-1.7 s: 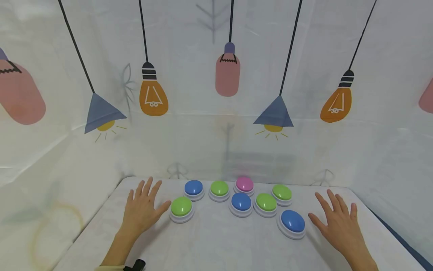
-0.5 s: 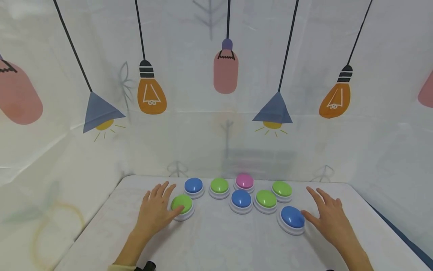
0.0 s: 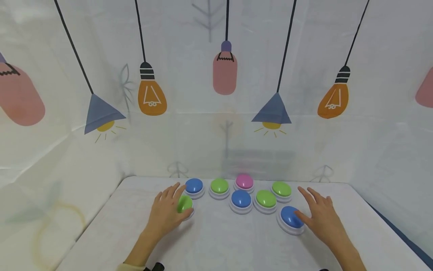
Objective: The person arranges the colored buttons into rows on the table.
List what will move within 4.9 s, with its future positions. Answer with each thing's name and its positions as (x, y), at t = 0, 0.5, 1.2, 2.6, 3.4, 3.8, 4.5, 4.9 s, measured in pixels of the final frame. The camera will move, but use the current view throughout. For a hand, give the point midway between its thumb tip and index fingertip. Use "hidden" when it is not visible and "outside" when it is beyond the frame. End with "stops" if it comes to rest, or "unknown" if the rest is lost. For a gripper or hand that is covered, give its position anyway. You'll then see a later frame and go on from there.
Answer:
blue button with white base: (241, 201) (241, 201) (241, 201) (240, 200) (239, 201) (238, 202) (235, 202) (230, 204)
left hand: (188, 200) (199, 199) (215, 199) (239, 200) (237, 203) (236, 204) (232, 204) (228, 206)
right hand: (301, 204) (286, 205) (265, 204) (242, 201) (241, 203) (238, 204) (234, 205) (230, 207)

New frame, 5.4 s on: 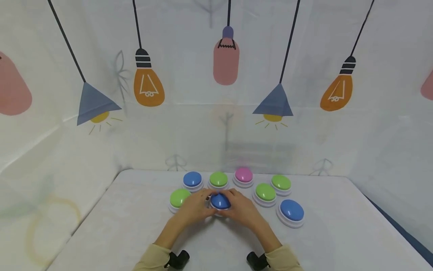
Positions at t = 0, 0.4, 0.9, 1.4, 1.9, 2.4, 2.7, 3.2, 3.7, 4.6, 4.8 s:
blue button with white base: (220, 202) (209, 209) (200, 208) stops
left hand: (218, 205) (207, 210) (197, 210) (196, 211) (195, 212) (195, 209) (193, 205) (178, 195) (176, 199) stops
right hand: (219, 205) (207, 210) (198, 210) (196, 211) (196, 211) (197, 209) (193, 205) (184, 201) (178, 201) stops

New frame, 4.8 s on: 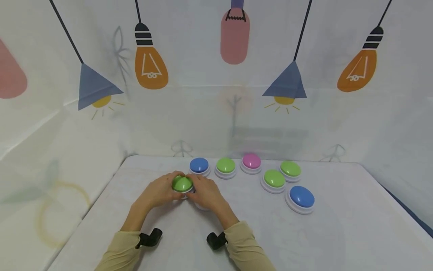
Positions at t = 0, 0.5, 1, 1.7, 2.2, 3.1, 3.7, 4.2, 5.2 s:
green button with white base: (182, 185) (182, 183) (186, 180) (199, 176) (209, 177) (232, 190) (241, 196) (241, 199) (241, 200)
left hand: (183, 188) (183, 185) (186, 182) (200, 178) (210, 179) (234, 193) (243, 199) (242, 202) (242, 203)
right hand: (185, 187) (186, 184) (189, 181) (203, 178) (214, 179) (236, 192) (244, 199) (244, 203) (244, 203)

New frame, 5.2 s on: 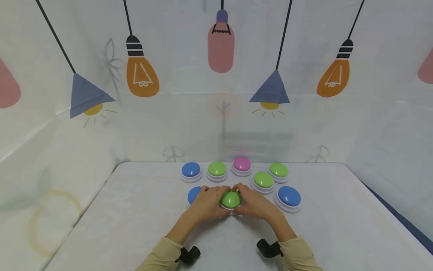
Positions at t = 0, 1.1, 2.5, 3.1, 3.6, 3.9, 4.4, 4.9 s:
left hand: (232, 204) (233, 201) (260, 189) (266, 185) (263, 184) (263, 184) (262, 184) (259, 182)
right hand: (233, 204) (234, 203) (265, 181) (267, 181) (265, 183) (265, 182) (265, 182) (261, 181)

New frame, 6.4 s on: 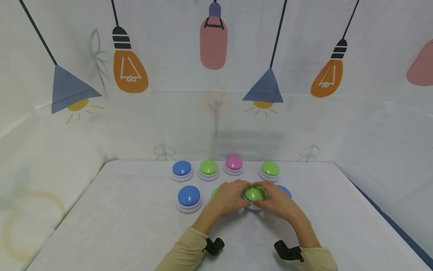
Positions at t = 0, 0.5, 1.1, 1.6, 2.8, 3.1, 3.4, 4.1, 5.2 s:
blue button with white base: (283, 195) (283, 195) (283, 195) (283, 195) (281, 195) (283, 195) (282, 196) (283, 197) (291, 201)
left hand: (252, 197) (254, 204) (254, 205) (255, 203) (279, 198) (282, 199) (281, 198) (284, 198) (293, 204)
right hand: (255, 197) (257, 204) (256, 204) (257, 203) (278, 193) (280, 195) (280, 197) (283, 198) (291, 203)

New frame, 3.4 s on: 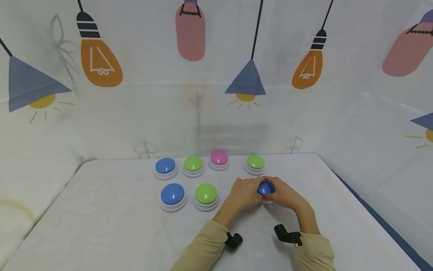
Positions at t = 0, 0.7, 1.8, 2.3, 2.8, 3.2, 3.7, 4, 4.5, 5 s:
blue button with white base: (266, 190) (267, 191) (275, 194) stops
left hand: (266, 192) (268, 192) (278, 197) (277, 196) (277, 196) (272, 192) (264, 187) (260, 183) (242, 178) (218, 176)
right hand: (265, 191) (267, 191) (275, 196) (276, 196) (275, 195) (273, 190) (273, 182) (272, 180) (255, 179) (231, 176)

